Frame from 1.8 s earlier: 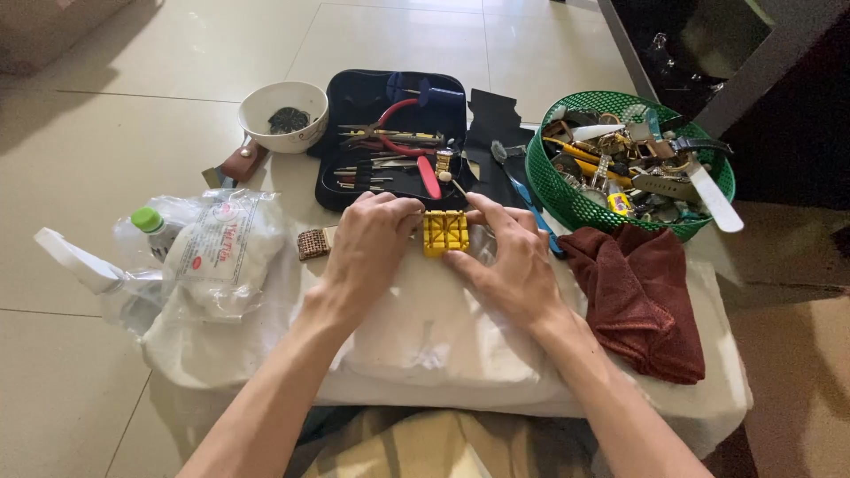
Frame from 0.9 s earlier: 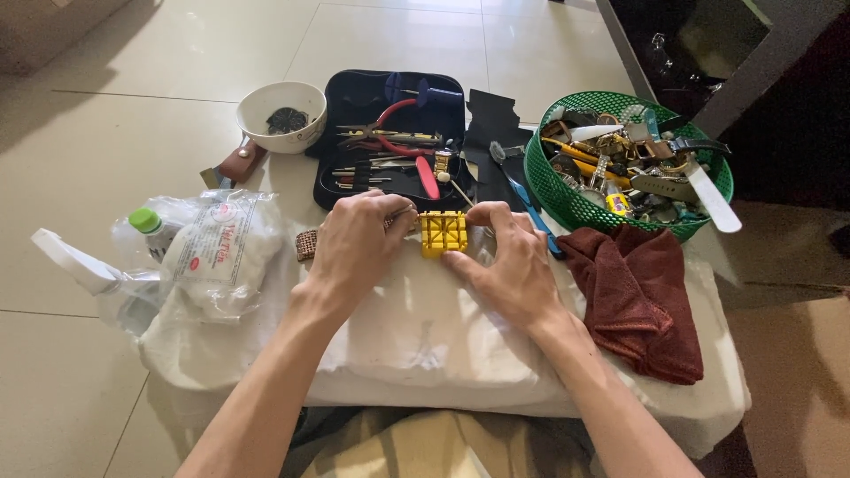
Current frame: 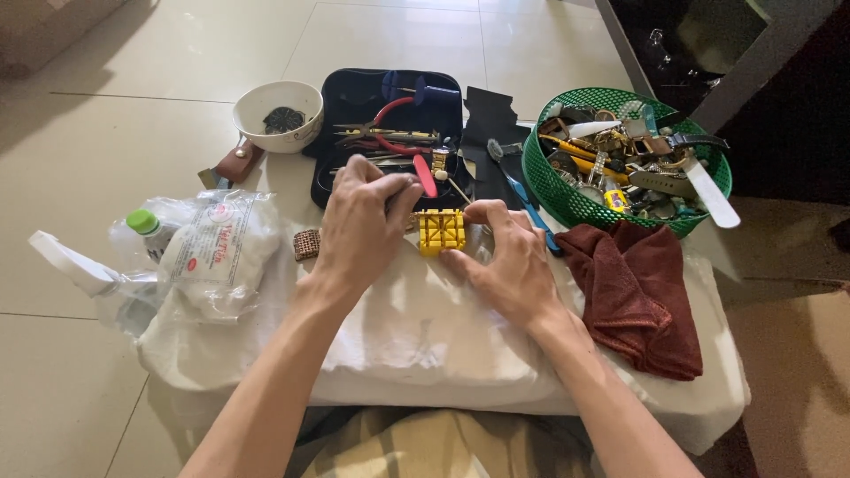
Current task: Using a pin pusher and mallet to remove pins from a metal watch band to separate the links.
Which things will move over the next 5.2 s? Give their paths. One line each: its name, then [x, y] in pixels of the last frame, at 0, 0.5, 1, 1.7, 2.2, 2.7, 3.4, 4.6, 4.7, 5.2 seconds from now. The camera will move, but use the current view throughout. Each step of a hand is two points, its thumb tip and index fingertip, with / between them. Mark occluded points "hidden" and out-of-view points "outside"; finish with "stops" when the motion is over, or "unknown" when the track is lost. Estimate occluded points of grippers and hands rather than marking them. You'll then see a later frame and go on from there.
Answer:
small watchmaker's mallet: [457, 190] [457, 190] hidden hidden [489, 228] [493, 233] [480, 189] [510, 183] stops
thin metal pin pusher: [406, 187] [453, 182] [453, 186] [453, 187] stops
left hand: [419, 192]/[417, 187] [461, 191]/[462, 192] [461, 193]/[460, 197] [461, 195]/[461, 200] [459, 201]/[463, 196] [461, 202]/[461, 197] [465, 201]/[462, 199] stops
right hand: [446, 255]/[465, 214] [443, 252]/[463, 212] [440, 249]/[463, 213] [441, 255]/[462, 217] [520, 233]/[516, 203] [537, 213]/[527, 190] [510, 217]/[508, 213] [542, 212]/[534, 203] [534, 216]/[526, 207] [537, 215]/[532, 203]

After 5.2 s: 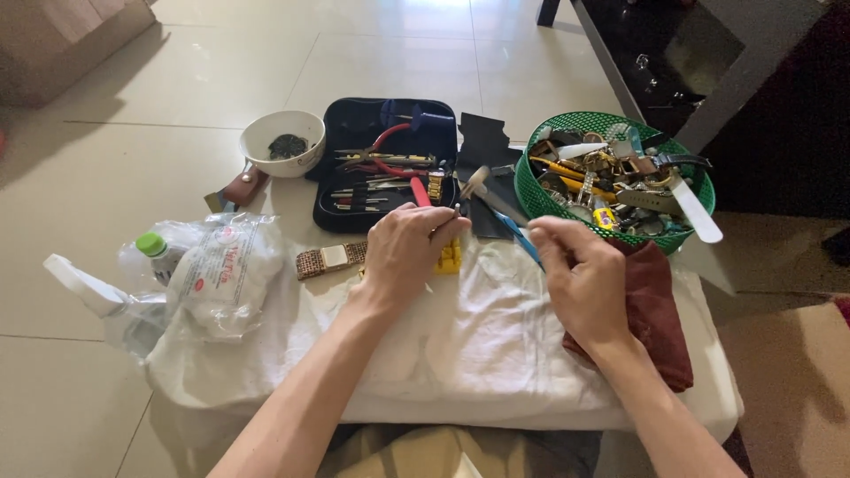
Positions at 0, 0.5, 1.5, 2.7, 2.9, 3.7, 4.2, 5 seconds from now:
yellow watch band holder block: [448, 258] [448, 258] [448, 258] [448, 258] [448, 258] [447, 248] [458, 246] [483, 222]
small watchmaker's mallet: [503, 207] [509, 204] [515, 199] [490, 218] [488, 224] [467, 213] stops
thin metal pin pusher: [458, 210] [459, 210] [460, 209] [454, 218] [448, 213] [431, 201] [430, 205] [427, 210]
gold metal link watch band: hidden [362, 273] [364, 271] hidden hidden [417, 230] [410, 229] [405, 229]
left hand: [462, 220]/[461, 224] [463, 221]/[461, 224] [463, 222]/[462, 222] [456, 234]/[461, 223] [449, 233]/[457, 225] [442, 222]/[439, 212] [434, 222]/[438, 216] [430, 223]/[434, 218]
right hand: [533, 235]/[528, 223] [540, 232]/[532, 222] [541, 228]/[537, 221] [533, 235]/[521, 227] [531, 243]/[516, 228] [435, 269]/[460, 227] [437, 270]/[465, 215] [496, 234]/[490, 200]

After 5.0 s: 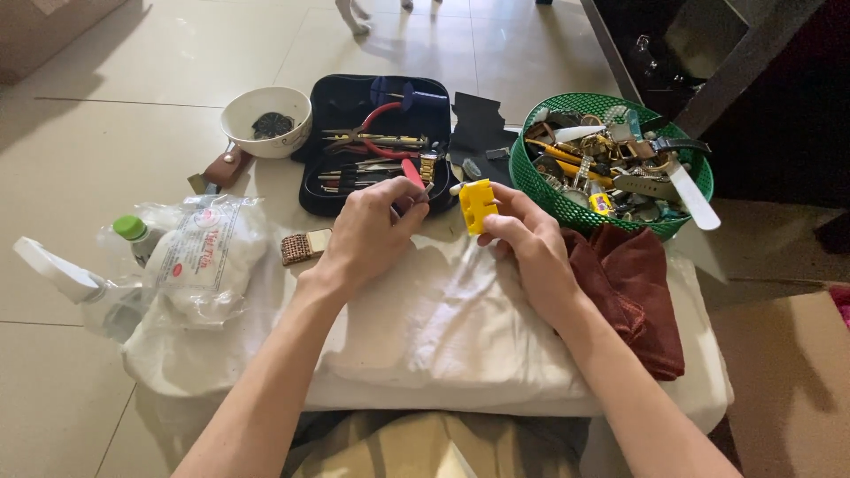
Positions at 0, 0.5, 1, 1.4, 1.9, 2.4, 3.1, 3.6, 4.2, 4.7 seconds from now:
yellow watch band holder block: [478, 206] [501, 199] [495, 202] [495, 203] [485, 201] [481, 203] [475, 211] [468, 220] [428, 235] [427, 237]
thin metal pin pusher: [420, 194] [456, 226] [460, 229] [461, 228] [458, 232] [484, 287] [493, 307] [427, 233] [424, 190] [439, 188]
gold metal link watch band: [397, 212] hidden hidden hidden hidden [381, 258] [381, 258] [392, 241] [407, 221] [423, 214]
left hand: [423, 207]/[427, 202] [453, 230]/[457, 230] [448, 231]/[449, 224] [444, 227]/[451, 230] [432, 231]/[443, 224] [474, 288]/[475, 284] [490, 308]/[489, 304] [408, 233]/[429, 239] [422, 196]/[430, 186] [428, 195]/[440, 179]
right hand: [491, 219]/[485, 183] [510, 210]/[509, 183] [503, 211]/[506, 186] [500, 211]/[505, 188] [492, 211]/[496, 188] [484, 213]/[494, 191] [469, 236]/[483, 193] [467, 251]/[474, 202] [442, 256]/[439, 202] [437, 223]/[433, 202]

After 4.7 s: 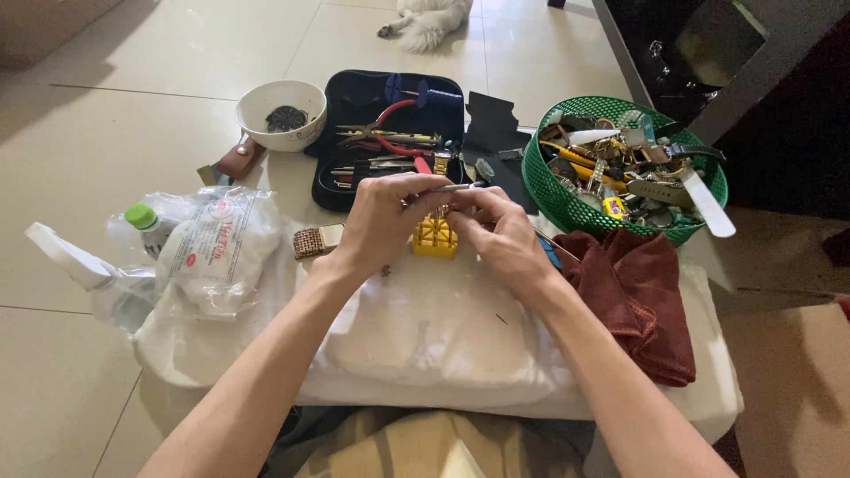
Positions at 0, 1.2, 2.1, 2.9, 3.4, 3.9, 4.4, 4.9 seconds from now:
thin metal pin pusher: [452, 187] [430, 174] [440, 183] [447, 187] [445, 181] [442, 192] [435, 204] [436, 202]
left hand: [441, 194]/[453, 178] [429, 178]/[435, 175] [437, 184]/[443, 179] [446, 190]/[447, 182] [444, 190]/[447, 184] [442, 202]/[445, 196] [434, 217]/[440, 208] [434, 215]/[438, 206]
right hand: [448, 222]/[445, 201] [455, 224]/[452, 208] [466, 224]/[459, 216] [461, 228]/[454, 215] [464, 232]/[451, 211] [464, 230]/[461, 215] stops

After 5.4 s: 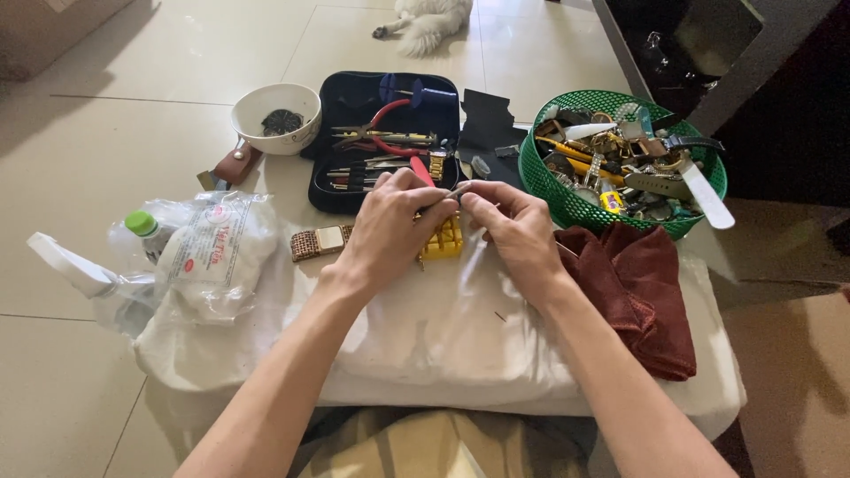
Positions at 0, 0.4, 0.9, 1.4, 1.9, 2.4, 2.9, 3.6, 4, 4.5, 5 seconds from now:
small watchmaker's mallet: [563, 248] hidden hidden hidden hidden [497, 202] [500, 179] [497, 196] [491, 197] [503, 185] [499, 186]
gold metal link watch band: [422, 252] [428, 217] [422, 217] [421, 216] [421, 215] [420, 258] stops
left hand: [451, 203]/[451, 199] [459, 226]/[455, 190] [452, 224]/[451, 205] [451, 219]/[452, 197] [452, 207]/[456, 196] stops
right hand: [462, 200]/[456, 189] [467, 191]/[467, 178] [456, 198]/[459, 181] [450, 200]/[454, 183] [461, 215]/[457, 192] [524, 225]/[525, 221] [525, 203]/[522, 198] [529, 228]/[521, 209] [526, 229]/[518, 210] [536, 219]/[527, 200] [535, 218]/[528, 200]

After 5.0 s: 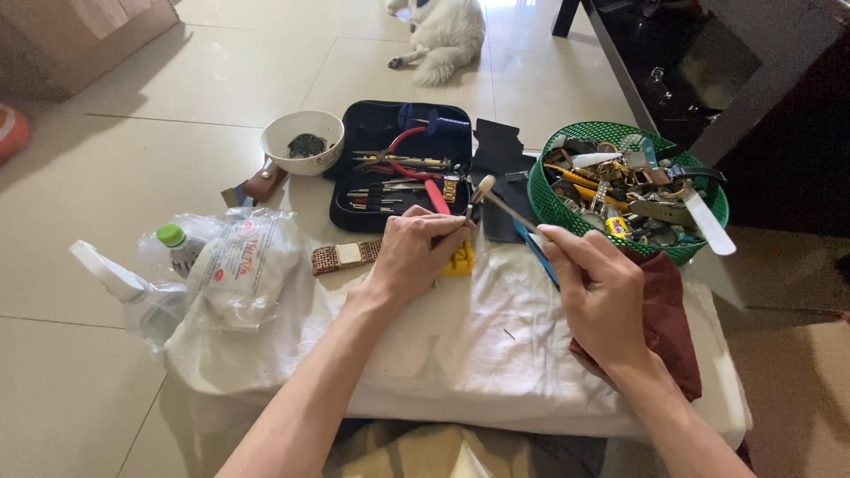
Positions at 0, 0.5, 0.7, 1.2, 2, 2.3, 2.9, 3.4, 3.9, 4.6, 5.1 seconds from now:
small watchmaker's mallet: [513, 212] [510, 215] [511, 211] [511, 213] [523, 204] [506, 230] [493, 217] stops
thin metal pin pusher: [469, 215] [468, 216] [469, 215] [469, 216] [467, 217] [464, 217] [463, 215] [461, 215] [436, 192] hidden hidden
gold metal link watch band: [436, 280] [435, 281] [435, 275] [436, 260] [436, 237] [432, 274] [433, 276] [432, 278] [430, 270] [420, 245] [430, 259]
left hand: [465, 230]/[471, 218] [465, 231]/[470, 219] [465, 230]/[471, 219] [467, 232]/[471, 222] [463, 234]/[469, 220] [463, 232]/[467, 223] [458, 226]/[464, 220] [464, 229]/[468, 221] [443, 210]/[441, 205] [443, 242]/[446, 229] [441, 228]/[440, 228]
right hand: [546, 244]/[539, 226] [542, 243]/[534, 230] [544, 245]/[537, 230] [543, 242]/[537, 225] [550, 242]/[545, 226] [531, 260]/[525, 249] [449, 273]/[469, 239] [449, 280]/[468, 227] [450, 278]/[467, 228] [457, 277]/[471, 224] [451, 275]/[469, 235]

